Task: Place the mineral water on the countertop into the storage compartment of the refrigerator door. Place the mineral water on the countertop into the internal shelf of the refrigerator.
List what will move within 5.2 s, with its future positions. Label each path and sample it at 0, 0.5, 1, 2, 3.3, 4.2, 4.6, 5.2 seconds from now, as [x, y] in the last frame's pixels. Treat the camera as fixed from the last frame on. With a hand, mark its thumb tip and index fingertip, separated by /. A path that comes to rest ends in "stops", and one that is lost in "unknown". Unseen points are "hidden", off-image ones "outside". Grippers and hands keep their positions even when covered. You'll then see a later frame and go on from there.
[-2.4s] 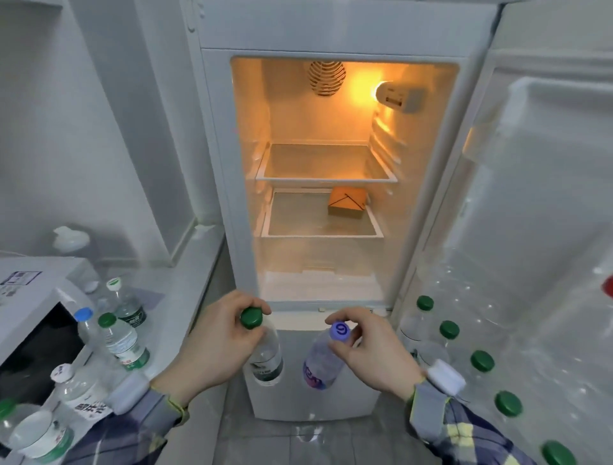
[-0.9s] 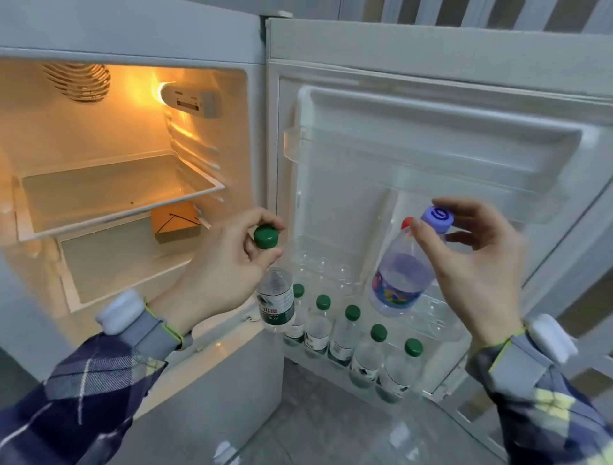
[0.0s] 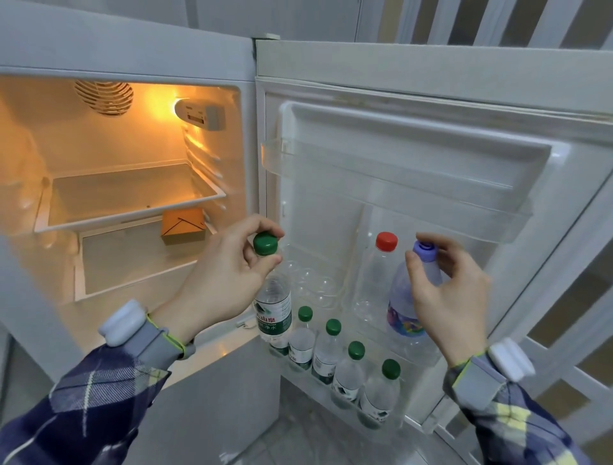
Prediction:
green-capped bottle with green and white label: [272, 292] [275, 293] [286, 246] [323, 248] [336, 251] hidden hidden hidden
left hand: [279, 256]/[282, 238] [279, 253]/[281, 232] [280, 202]/[260, 181] [336, 206]/[301, 194] [346, 241]/[316, 218] outside outside unknown
right hand: [413, 254]/[419, 239] [424, 262]/[445, 240] [384, 290]/[379, 277] [338, 321]/[331, 312] [340, 322]/[331, 319] [115, 434]/[102, 435] outside outside

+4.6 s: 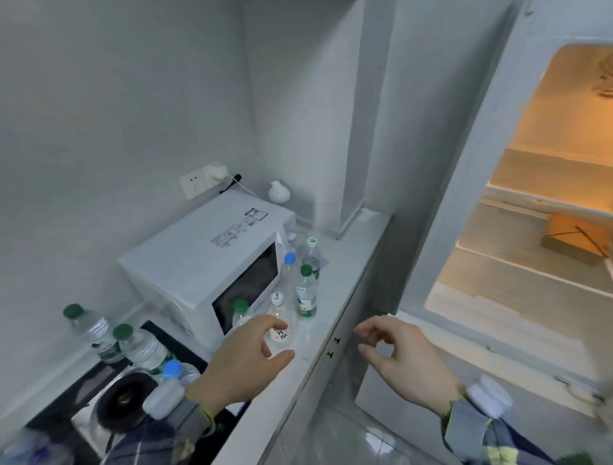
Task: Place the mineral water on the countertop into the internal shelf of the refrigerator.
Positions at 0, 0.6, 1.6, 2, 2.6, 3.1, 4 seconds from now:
green-capped bottle with green and white label: [306, 291] [306, 291] [307, 309] [322, 333] [392, 355] [551, 350] outside
blue-capped bottle with blue label: [184, 378] [184, 378] [187, 380] [200, 382] [328, 328] [509, 294] outside
left hand: [295, 350]/[291, 328] [233, 339]/[225, 321] [185, 381]/[176, 357] [203, 374]/[199, 359] [337, 316]/[334, 304] [520, 289]/[517, 272] outside
right hand: [365, 348]/[358, 335] [308, 311]/[301, 286] [310, 295]/[304, 295] [323, 315]/[318, 313] [404, 330]/[402, 326] [592, 322]/[605, 322] outside

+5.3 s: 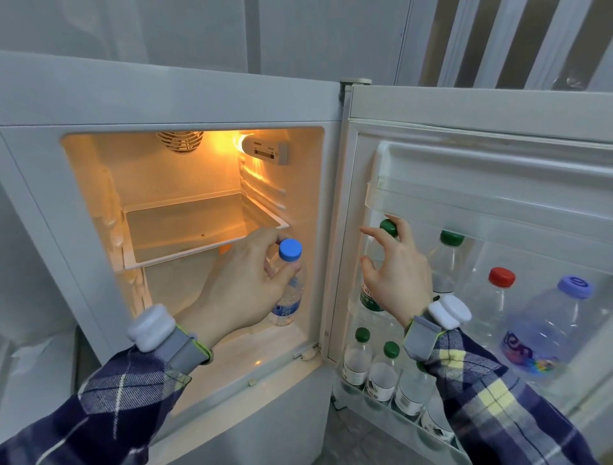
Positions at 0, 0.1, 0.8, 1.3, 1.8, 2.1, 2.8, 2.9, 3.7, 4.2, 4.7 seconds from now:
blue-capped bottle with blue label: [286, 284] [286, 283] [273, 289] [248, 303] [209, 225] [165, 208] [129, 201] [130, 202] [138, 209] stops
left hand: [297, 263]/[293, 247] [296, 262]/[292, 248] [279, 268]/[277, 255] [241, 267]/[237, 259] [87, 166]/[43, 101] [89, 202]/[9, 109] [100, 202]/[13, 116] [99, 202]/[16, 118] outside/[21, 441] unknown
right hand: [365, 255]/[363, 228] [366, 255]/[366, 225] [368, 265]/[382, 226] [253, 341]/[259, 292] [199, 251]/[218, 220] [157, 231]/[175, 210] [125, 223]/[144, 205] [126, 224]/[148, 205] [112, 366]/[105, 365] outside unknown

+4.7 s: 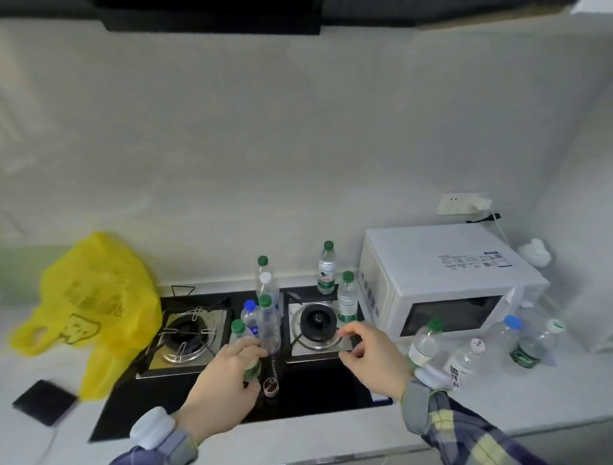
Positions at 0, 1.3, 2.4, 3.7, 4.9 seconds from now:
green-capped clear bottle without label: [269, 326] [252, 327] [342, 419] hidden hidden
green-capped bottle with green and white label: [245, 351] [232, 351] [298, 351] outside outside
left hand: [256, 379]/[272, 352] [218, 348]/[242, 321] [311, 343]/[312, 329] outside outside
right hand: [343, 353]/[340, 338] [258, 319]/[254, 292] [360, 398]/[359, 382] outside unknown

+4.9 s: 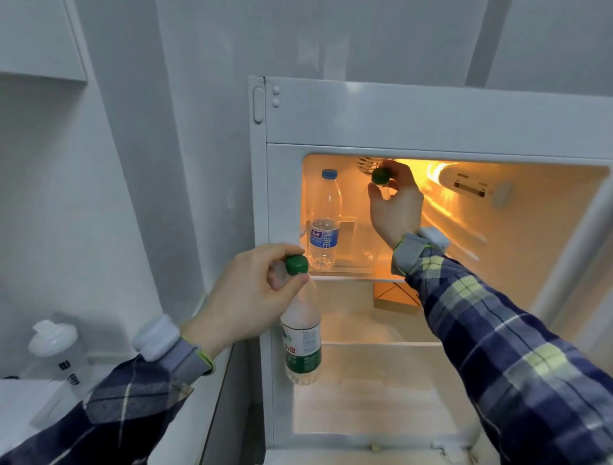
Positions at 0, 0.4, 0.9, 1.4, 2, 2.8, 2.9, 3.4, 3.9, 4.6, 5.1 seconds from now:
green-capped clear bottle without label: [369, 222] [365, 204] [357, 195] [348, 186] [336, 188] [336, 188] [336, 188] hidden hidden hidden hidden
green-capped bottle with green and white label: [301, 324] [301, 317] [304, 316] [305, 316] [303, 316] [317, 300] [335, 284] [372, 228] [355, 204] [313, 211] [309, 209]
left hand: [304, 275]/[304, 253] [310, 271]/[307, 251] [312, 271]/[307, 254] [315, 271]/[306, 251] [304, 271]/[299, 251] [308, 260]/[308, 239] [321, 251]/[323, 231] [332, 201]/[326, 157] [304, 199]/[298, 118] [306, 197]/[299, 119] [311, 197]/[299, 120]
right hand: [372, 185]/[382, 167] [360, 189]/[373, 180] [338, 220]/[355, 205] [327, 219]/[336, 206] [340, 234]/[343, 218] [359, 254]/[349, 245] [367, 280]/[342, 270] [359, 249]/[365, 231] [348, 214]/[361, 204] [330, 224]/[328, 216] [328, 227]/[328, 224]

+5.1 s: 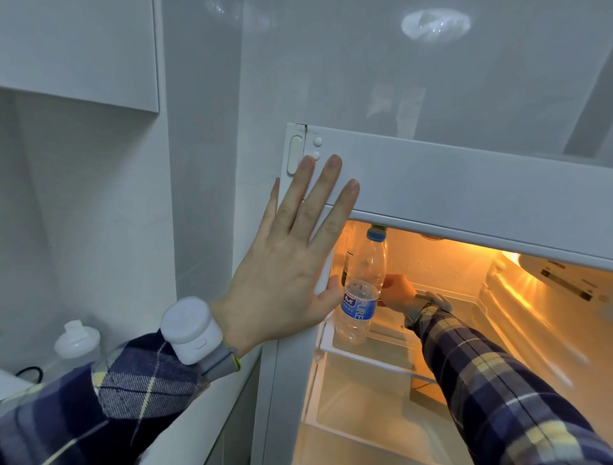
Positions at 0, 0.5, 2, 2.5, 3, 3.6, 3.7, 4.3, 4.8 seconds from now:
left hand: [345, 269]/[343, 177] [340, 270]/[343, 178] outside unknown
right hand: [368, 290]/[369, 285] [370, 290]/[371, 283] outside unknown

